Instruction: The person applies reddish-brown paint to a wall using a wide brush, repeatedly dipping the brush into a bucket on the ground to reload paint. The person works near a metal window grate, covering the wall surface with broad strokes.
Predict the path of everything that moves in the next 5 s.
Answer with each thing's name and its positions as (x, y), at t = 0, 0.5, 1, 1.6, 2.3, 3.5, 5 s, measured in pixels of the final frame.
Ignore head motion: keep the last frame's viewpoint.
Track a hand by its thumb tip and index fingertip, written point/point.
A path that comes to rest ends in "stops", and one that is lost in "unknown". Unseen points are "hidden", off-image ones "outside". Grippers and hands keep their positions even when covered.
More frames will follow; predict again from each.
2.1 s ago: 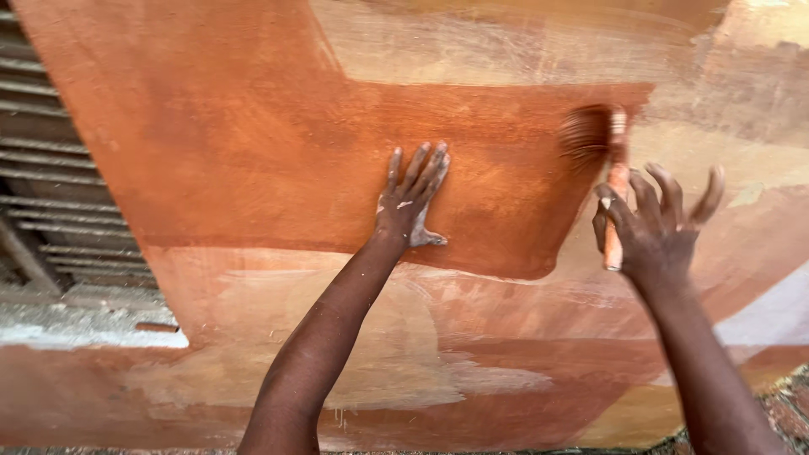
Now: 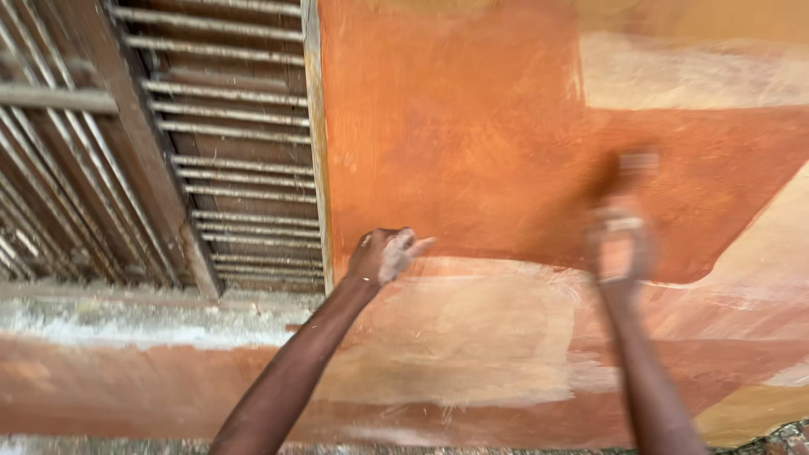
wide paintbrush with orange handle: (624, 202) (385, 364) outside outside outside (292, 452) (334, 441)
orange plastic paint bucket: hidden outside outside outside outside (263, 424) (263, 424)
left hand: (425, 239)/(417, 245) (399, 380)/(403, 388) outside outside outside outside outside
right hand: (615, 230)/(605, 218) (397, 417)/(407, 381) outside outside outside outside (342, 451)/(335, 439)

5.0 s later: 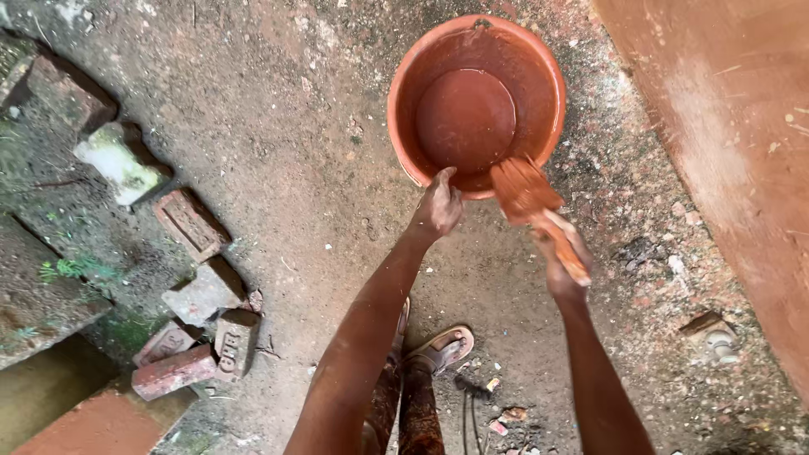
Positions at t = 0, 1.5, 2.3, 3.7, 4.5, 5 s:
wide paintbrush with orange handle: (540, 215) outside hidden hidden hidden hidden
left hand: (450, 185)/(451, 170) outside unknown
right hand: (537, 234)/(544, 215) outside unknown

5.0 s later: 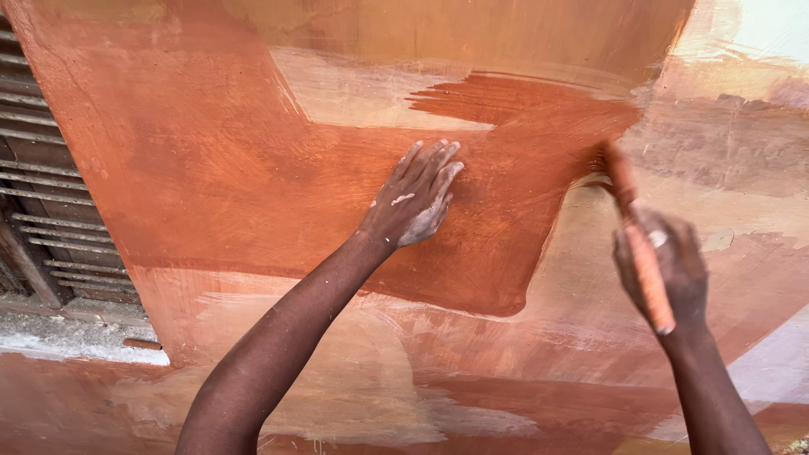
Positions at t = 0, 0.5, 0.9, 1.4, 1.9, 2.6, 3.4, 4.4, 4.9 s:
wide paintbrush with orange handle: (632, 221) (541, 293) (532, 317) (584, 248) (565, 270) (556, 279) (558, 246) (498, 273) (515, 201)
left hand: (450, 196)/(457, 158) (467, 217)/(475, 185) (462, 219)/(469, 187) (464, 231)/(475, 201) (460, 234)/(469, 203) (462, 242)/(469, 213) (445, 236)/(456, 208) (407, 220)/(420, 188) (367, 179)/(379, 144)
right hand: (610, 240)/(627, 220) (556, 300)/(540, 281) (553, 331)/(520, 313) (589, 267)/(588, 243) (578, 283)/(570, 267) (565, 293)/(547, 274) (555, 274)/(550, 255) (503, 279)/(496, 257) (501, 210)/(510, 202)

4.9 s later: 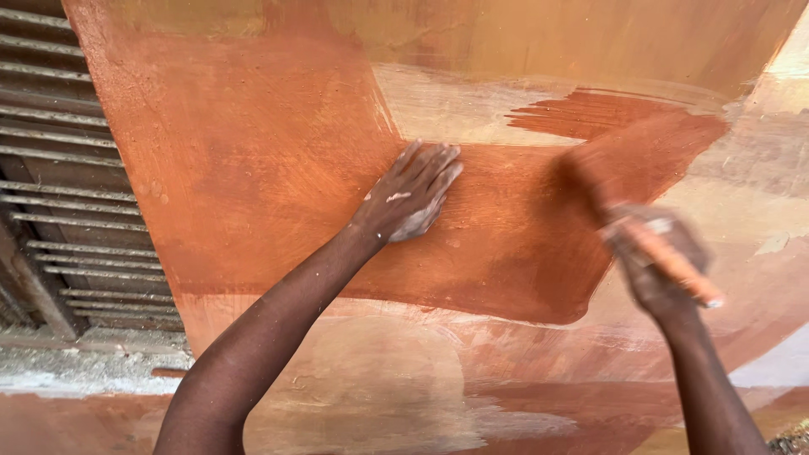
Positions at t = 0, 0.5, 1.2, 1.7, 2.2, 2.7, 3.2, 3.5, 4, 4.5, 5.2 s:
wide paintbrush with orange handle: (622, 221) (732, 165) (697, 159) (598, 175) (541, 216) (596, 173) (635, 147) (532, 201) (593, 157) (579, 141) (565, 142)
left hand: (442, 199)/(456, 162) (437, 188)/(450, 153) (426, 186)/(434, 149) (431, 178)/(435, 139) (427, 174)/(430, 135) (412, 181)/(415, 143) (388, 174)/(391, 134) (394, 168)/(398, 118) (397, 158)/(404, 113) (391, 175)/(399, 109) (376, 185)/(399, 115)
right hand: (606, 230)/(615, 222) (705, 181)/(716, 170) (667, 167)/(681, 156) (590, 182)/(599, 176) (527, 217)/(534, 207) (570, 181)/(583, 168) (614, 156)/(624, 145) (519, 210)/(527, 199) (571, 160)/(579, 153) (558, 150)/(569, 140) (546, 153)/(557, 138)

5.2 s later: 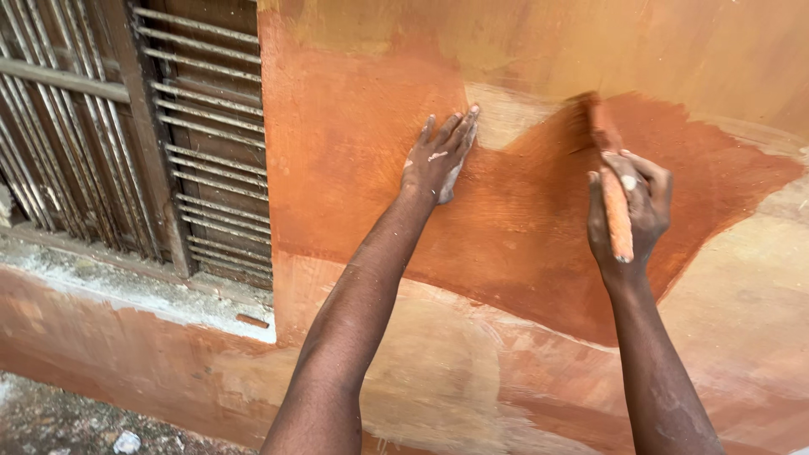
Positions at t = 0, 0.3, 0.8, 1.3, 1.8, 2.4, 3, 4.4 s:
wide paintbrush with orange handle: (611, 167) (531, 202) (585, 182) (598, 155) (527, 182) (461, 202) (470, 201) (498, 131)
left hand: (441, 183)/(474, 127) (446, 183)/(479, 123) (431, 159)/(459, 109) (433, 167)/(459, 115) (427, 164)/(456, 108) (423, 139)/(447, 97) (419, 158)/(446, 110) (389, 137)/(409, 96)
right hand: (592, 174)/(603, 162) (520, 210)/(527, 196) (565, 184)/(575, 177) (577, 164)/(584, 157) (521, 186)/(530, 177) (471, 204)/(473, 185) (460, 202)/(464, 196) (488, 131)/(504, 128)

